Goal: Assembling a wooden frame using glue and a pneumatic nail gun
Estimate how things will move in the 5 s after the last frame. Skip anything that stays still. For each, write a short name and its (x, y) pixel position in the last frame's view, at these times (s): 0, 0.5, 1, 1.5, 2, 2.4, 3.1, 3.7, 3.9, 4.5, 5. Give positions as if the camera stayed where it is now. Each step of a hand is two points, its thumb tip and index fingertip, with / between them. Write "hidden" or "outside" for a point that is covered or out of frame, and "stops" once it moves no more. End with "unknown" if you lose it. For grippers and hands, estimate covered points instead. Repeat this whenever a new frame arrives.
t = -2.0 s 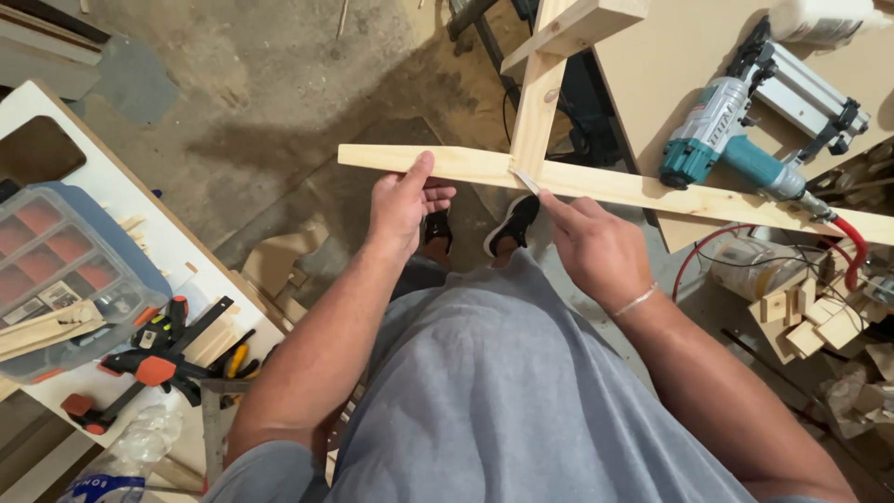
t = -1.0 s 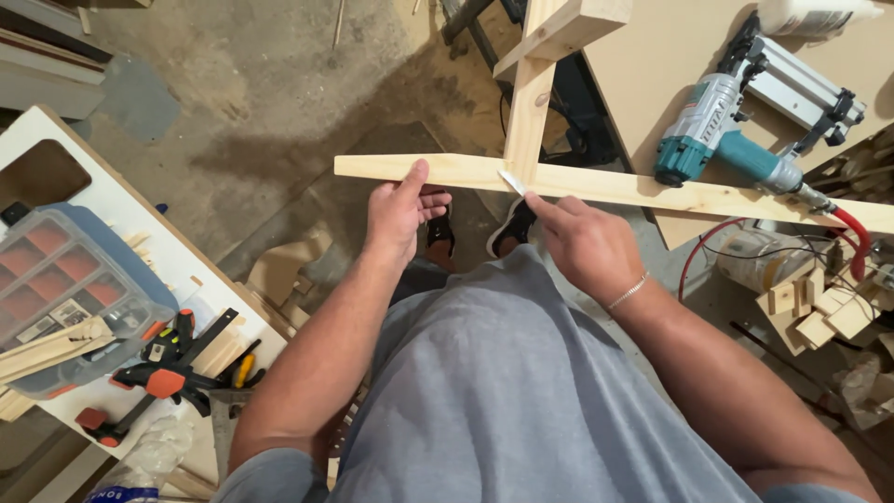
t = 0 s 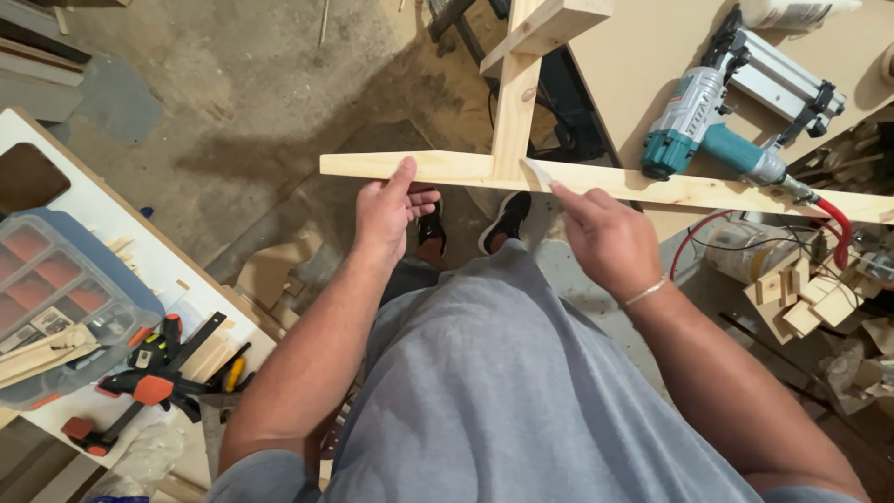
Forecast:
knife with teal handle: (545, 179) (539, 186) (540, 201) (543, 177) (548, 182) (535, 200) (545, 179) (534, 187) (518, 205) (508, 197) (516, 187)
right hand: (568, 216)/(554, 191) (564, 220)/(545, 200) (566, 236)/(549, 210) (569, 216)/(550, 189) (572, 221)/(556, 194) (563, 228)/(544, 201) (580, 208)/(554, 188) (568, 221)/(545, 198) (552, 231)/(529, 206) (540, 223)/(520, 201) (554, 214)/(530, 197)

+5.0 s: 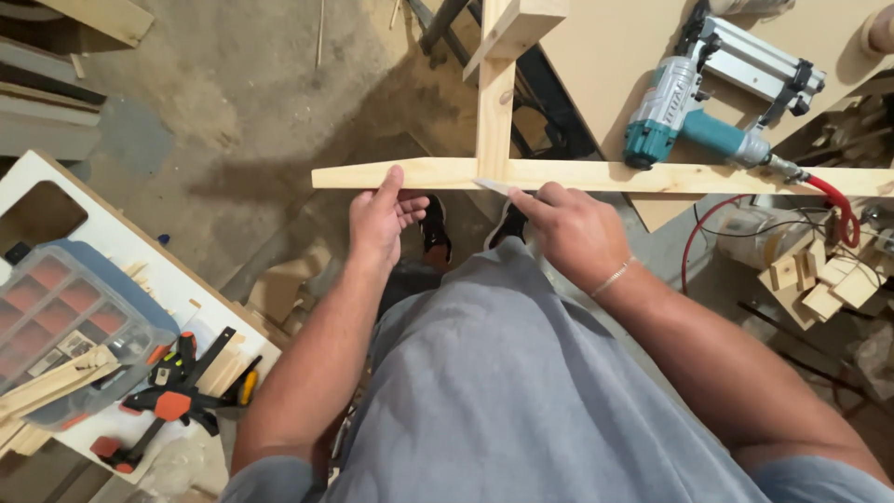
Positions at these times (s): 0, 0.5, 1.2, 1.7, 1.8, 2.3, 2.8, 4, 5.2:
knife with teal handle: (500, 190) (513, 193) (498, 181) (507, 184) (503, 196) (504, 194) (515, 190) (615, 249) outside
left hand: (397, 171)/(403, 183) (397, 171)/(402, 184) (397, 170)/(403, 184) (396, 170)/(402, 185) (396, 169)/(403, 184) (396, 169)/(403, 184) (395, 169)/(401, 184) (466, 208)/(471, 219) outside
right hand: (539, 214)/(515, 199) (549, 218)/(524, 201) (532, 207)/(507, 189) (537, 217)/(518, 200) (537, 218)/(518, 201) (539, 221)/(520, 203) (547, 217)/(530, 203) (605, 262)/(594, 247) outside

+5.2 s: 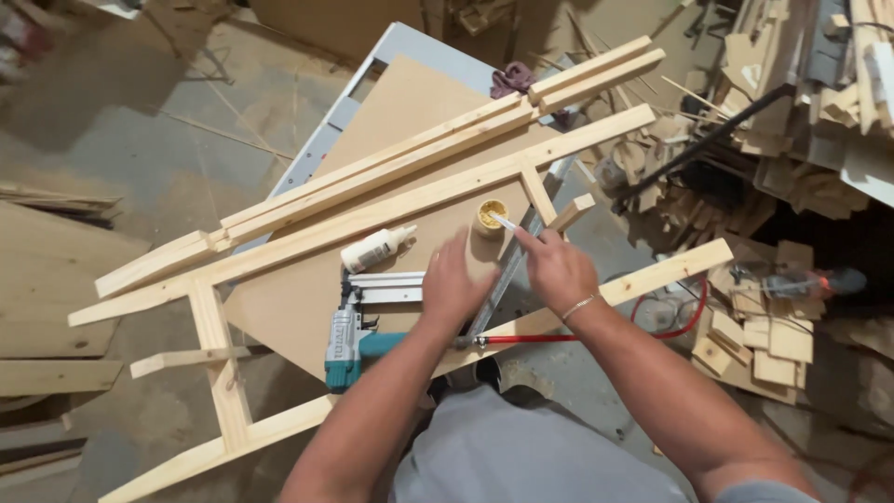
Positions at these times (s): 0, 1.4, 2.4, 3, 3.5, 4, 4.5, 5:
knife with teal handle: (514, 229) (649, 228) (545, 190) (489, 225) stops
jar of yellow wood filler: (489, 221) (496, 219) (463, 401) (478, 420) (467, 447) (413, 473) outside outside
left hand: (496, 275)/(465, 233) (512, 237)/(488, 203) (493, 391)/(447, 389) (508, 418)/(461, 421) (491, 442)/(451, 452) (438, 486)/(399, 482) outside outside
right hand: (533, 255)/(514, 239) (650, 245)/(637, 245) (558, 194)/(551, 186) (508, 222)/(492, 221) (544, 104)/(549, 111) (538, 272)/(506, 272) outside outside

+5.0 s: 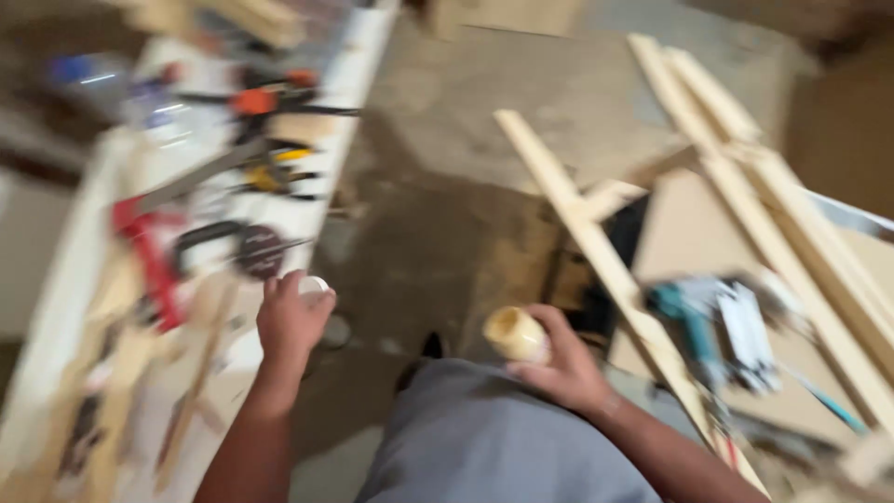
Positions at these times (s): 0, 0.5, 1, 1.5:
jar of yellow wood filler: (517, 337) (585, 377) (647, 415) (552, 376)
white round jar lid: (313, 289) (556, 345) (615, 367) (539, 370)
left hand: (330, 299)/(306, 277) (561, 355)/(549, 319) (600, 373)/(605, 352) (548, 387)/(540, 335)
right hand: (508, 370)/(523, 313) (564, 398)/(594, 350) (615, 444)/(668, 389) (589, 359)/(552, 359)

